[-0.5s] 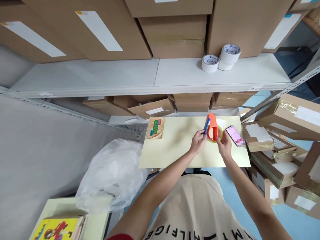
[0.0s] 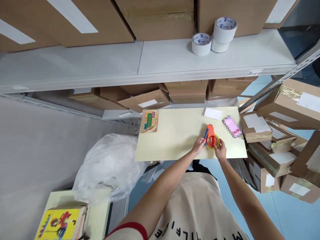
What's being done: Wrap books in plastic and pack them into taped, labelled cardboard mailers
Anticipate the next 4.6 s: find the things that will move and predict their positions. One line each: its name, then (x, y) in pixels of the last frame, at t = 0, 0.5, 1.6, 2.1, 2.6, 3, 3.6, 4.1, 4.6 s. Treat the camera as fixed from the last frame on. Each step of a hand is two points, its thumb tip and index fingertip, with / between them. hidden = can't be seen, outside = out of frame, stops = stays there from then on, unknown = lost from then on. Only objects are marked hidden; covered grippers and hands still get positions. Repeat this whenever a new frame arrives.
translucent white plastic wrapping sheet: hidden hidden hidden hidden (67, 190) (49, 197) (29, 184) (136, 155) (163, 147)
left hand: (207, 138)/(205, 140) (206, 140)/(205, 139) (119, 188)/(116, 180) (118, 183)/(121, 183) (84, 183)/(84, 179) (67, 189)/(70, 183) (62, 179)/(64, 178) (110, 162)/(109, 147) (142, 144)/(137, 135)
right hand: (214, 143)/(218, 138) (215, 143)/(222, 138) (120, 186)/(119, 186) (126, 183)/(125, 185) (83, 183)/(84, 184) (78, 189)/(80, 187) (48, 142)/(70, 133) (174, 135)/(182, 132) (195, 142)/(197, 137)

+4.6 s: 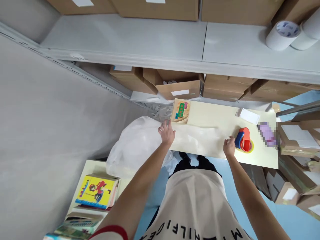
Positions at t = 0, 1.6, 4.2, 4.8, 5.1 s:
small tan book with green title: (181, 111) (179, 110) (230, 141) (213, 134) (212, 135)
translucent white plastic wrapping sheet: (198, 140) (193, 138) (205, 138) (201, 136) (200, 135)
left hand: (175, 132)/(172, 122) (174, 119)/(176, 117) (222, 147)/(225, 141) (205, 140)/(207, 139) (203, 140)/(203, 135)
right hand: (226, 140)/(228, 136) (182, 116)/(184, 116) (231, 146)/(232, 146) (205, 153)/(205, 144) (203, 155)/(203, 146)

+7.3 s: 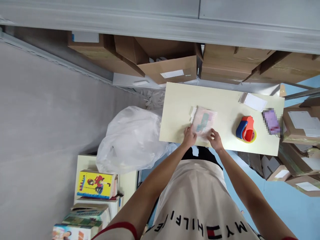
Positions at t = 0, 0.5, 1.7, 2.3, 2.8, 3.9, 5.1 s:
small tan book with green title: (203, 121) (179, 100) (175, 96) stops
translucent white plastic wrapping sheet: (202, 122) (178, 101) (174, 98) stops
small cardboard mailer box with white labels: hidden hidden outside outside outside outside (182, 173)
left hand: (195, 133)/(193, 124) (173, 119)/(172, 110) (174, 153)/(170, 144) (146, 232)/(141, 229) outside outside (148, 187)/(140, 179)
right hand: (206, 135)/(210, 127) (184, 117)/(186, 110) (182, 141)/(182, 136) (146, 214)/(148, 207) outside outside (221, 166)/(223, 159)

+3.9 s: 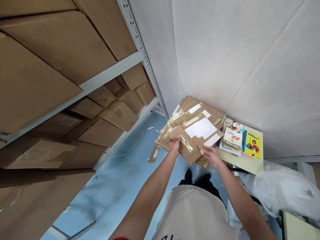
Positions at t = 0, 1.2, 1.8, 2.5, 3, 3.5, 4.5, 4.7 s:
small cardboard mailer box with white labels: (188, 144) outside outside outside outside outside outside outside
left hand: (181, 137)/(176, 136) outside outside outside outside outside outside outside
right hand: (202, 151)/(203, 148) outside outside unknown

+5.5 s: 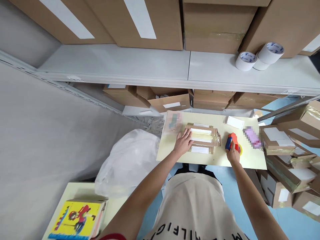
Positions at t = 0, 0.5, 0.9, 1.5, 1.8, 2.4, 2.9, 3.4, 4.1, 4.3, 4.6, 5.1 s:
orange and blue tape dispenser: (233, 143) (214, 132) (211, 135) (210, 137) (210, 140) (210, 139) (217, 139) (228, 140) (234, 147) (234, 144) (235, 145) (236, 149)
left hand: (192, 141)/(194, 132) (191, 145)/(194, 137) (193, 139)/(194, 132) (192, 133)/(192, 134) (181, 135)/(182, 136) (188, 136)/(184, 130) (195, 148)/(196, 128) (215, 154)/(213, 134) (217, 152)/(219, 144) (218, 152)/(218, 144) (219, 147)/(216, 128) (182, 141)/(179, 134)
right hand: (227, 148)/(230, 142) (227, 127)/(226, 131) (216, 126)/(219, 131) (216, 131)/(219, 135) (215, 133)/(217, 137) (215, 132)/(216, 136) (222, 132)/(223, 136) (231, 135)/(232, 140) (230, 145)/(235, 145) (233, 145)/(238, 148) (235, 147)/(237, 147) (216, 154)/(224, 141)

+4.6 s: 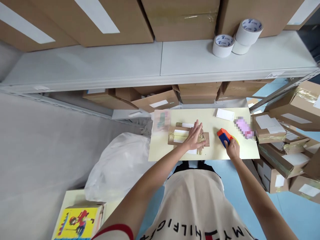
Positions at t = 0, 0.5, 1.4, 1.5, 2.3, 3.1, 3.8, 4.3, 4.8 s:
left hand: (206, 142)/(201, 123) (168, 141)/(167, 133) (175, 132)/(178, 130) (173, 136)/(176, 133) (173, 133)/(169, 128) (173, 142)/(172, 132) (175, 148)/(169, 131) (159, 130)/(154, 126) (155, 129)/(153, 126)
right hand: (225, 140)/(228, 140) (205, 150)/(213, 136) (203, 129)/(201, 128) (205, 135)/(203, 131) unknown

